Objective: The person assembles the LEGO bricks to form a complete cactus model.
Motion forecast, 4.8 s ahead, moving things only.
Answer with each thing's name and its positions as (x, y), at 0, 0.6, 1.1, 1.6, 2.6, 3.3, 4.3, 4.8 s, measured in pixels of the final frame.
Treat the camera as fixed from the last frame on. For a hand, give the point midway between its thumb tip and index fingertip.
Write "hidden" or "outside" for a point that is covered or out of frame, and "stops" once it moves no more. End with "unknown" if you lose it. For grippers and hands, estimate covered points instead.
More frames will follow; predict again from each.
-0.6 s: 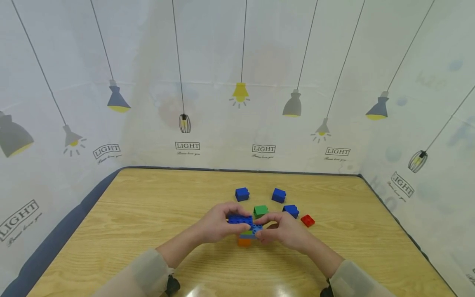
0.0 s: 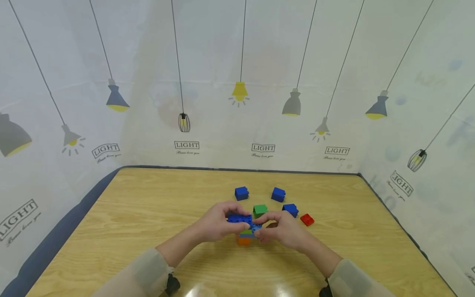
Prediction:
left hand: (249, 219) (250, 218) (244, 205) (233, 190) (242, 188) (243, 189) (237, 188) (237, 192)

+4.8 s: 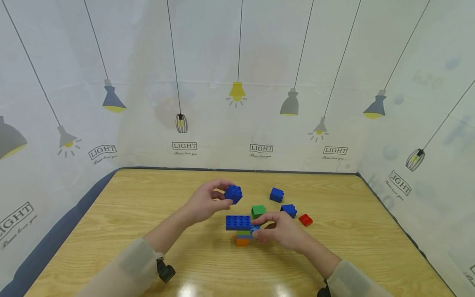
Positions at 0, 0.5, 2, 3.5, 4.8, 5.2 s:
long dark blue 2x4 LEGO brick: (238, 223) (238, 223) (238, 223) (238, 223) (235, 237) (233, 262)
dark blue 2x2 LEGO brick: (233, 194) (228, 199) (221, 209) (227, 213) (224, 228) (225, 221)
left hand: (235, 193) (230, 198) (229, 206) (234, 210) (231, 222) (232, 219)

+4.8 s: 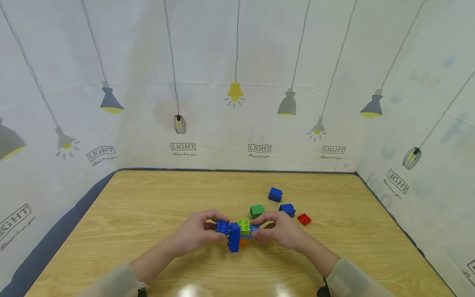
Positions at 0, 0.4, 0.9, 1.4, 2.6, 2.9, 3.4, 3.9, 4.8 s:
long dark blue 2x4 LEGO brick: (234, 237) (232, 262) (232, 262) (232, 262) (232, 262) (233, 263) (231, 262) (233, 233) (234, 223)
dark blue 2x2 LEGO brick: (223, 228) (224, 221) (209, 216) (203, 215) stops
left hand: (230, 222) (230, 219) (215, 214) (209, 212) (224, 235) (231, 256) (231, 256) (232, 230) (237, 220)

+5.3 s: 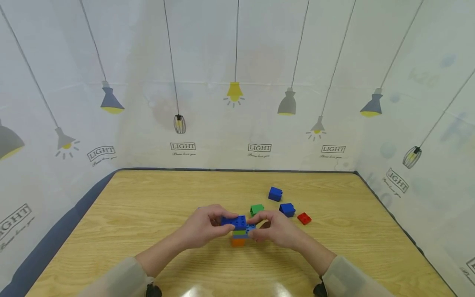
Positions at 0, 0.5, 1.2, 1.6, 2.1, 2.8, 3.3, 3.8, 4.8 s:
dark blue 2x2 LEGO brick: (202, 213) (202, 213) (202, 213) (202, 213) (202, 213) (202, 213) (202, 213) (202, 215) (213, 206)
left hand: (236, 219) (237, 219) (236, 218) (235, 218) (232, 213) (203, 195) (205, 202) (208, 211) (218, 203)
right hand: (248, 224) (248, 225) (249, 224) (249, 222) (247, 213) (239, 217) stops

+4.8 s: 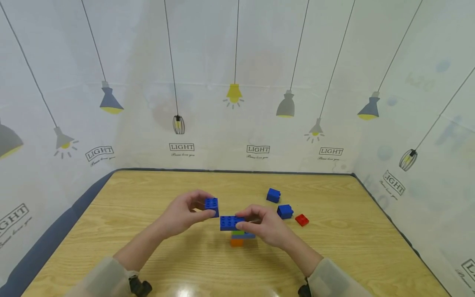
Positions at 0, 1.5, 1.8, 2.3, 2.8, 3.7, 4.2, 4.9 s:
dark blue 2x2 LEGO brick: (212, 206) (220, 213) stops
left hand: (216, 204) (225, 211) stops
right hand: (237, 217) (238, 217) (238, 217) (237, 217) (238, 217) (238, 217) (252, 215) (292, 211)

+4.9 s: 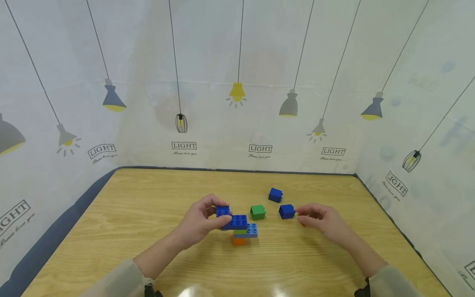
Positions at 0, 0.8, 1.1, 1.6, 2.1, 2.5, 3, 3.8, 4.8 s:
small flat red LEGO piece: (304, 220) (304, 220) (304, 220) (305, 222) (305, 223) (292, 225) (268, 226) (258, 226) (259, 226)
right hand: (295, 211) (307, 213) (303, 215) (303, 219) (302, 221) (288, 221) (266, 220) (255, 221) (255, 221)

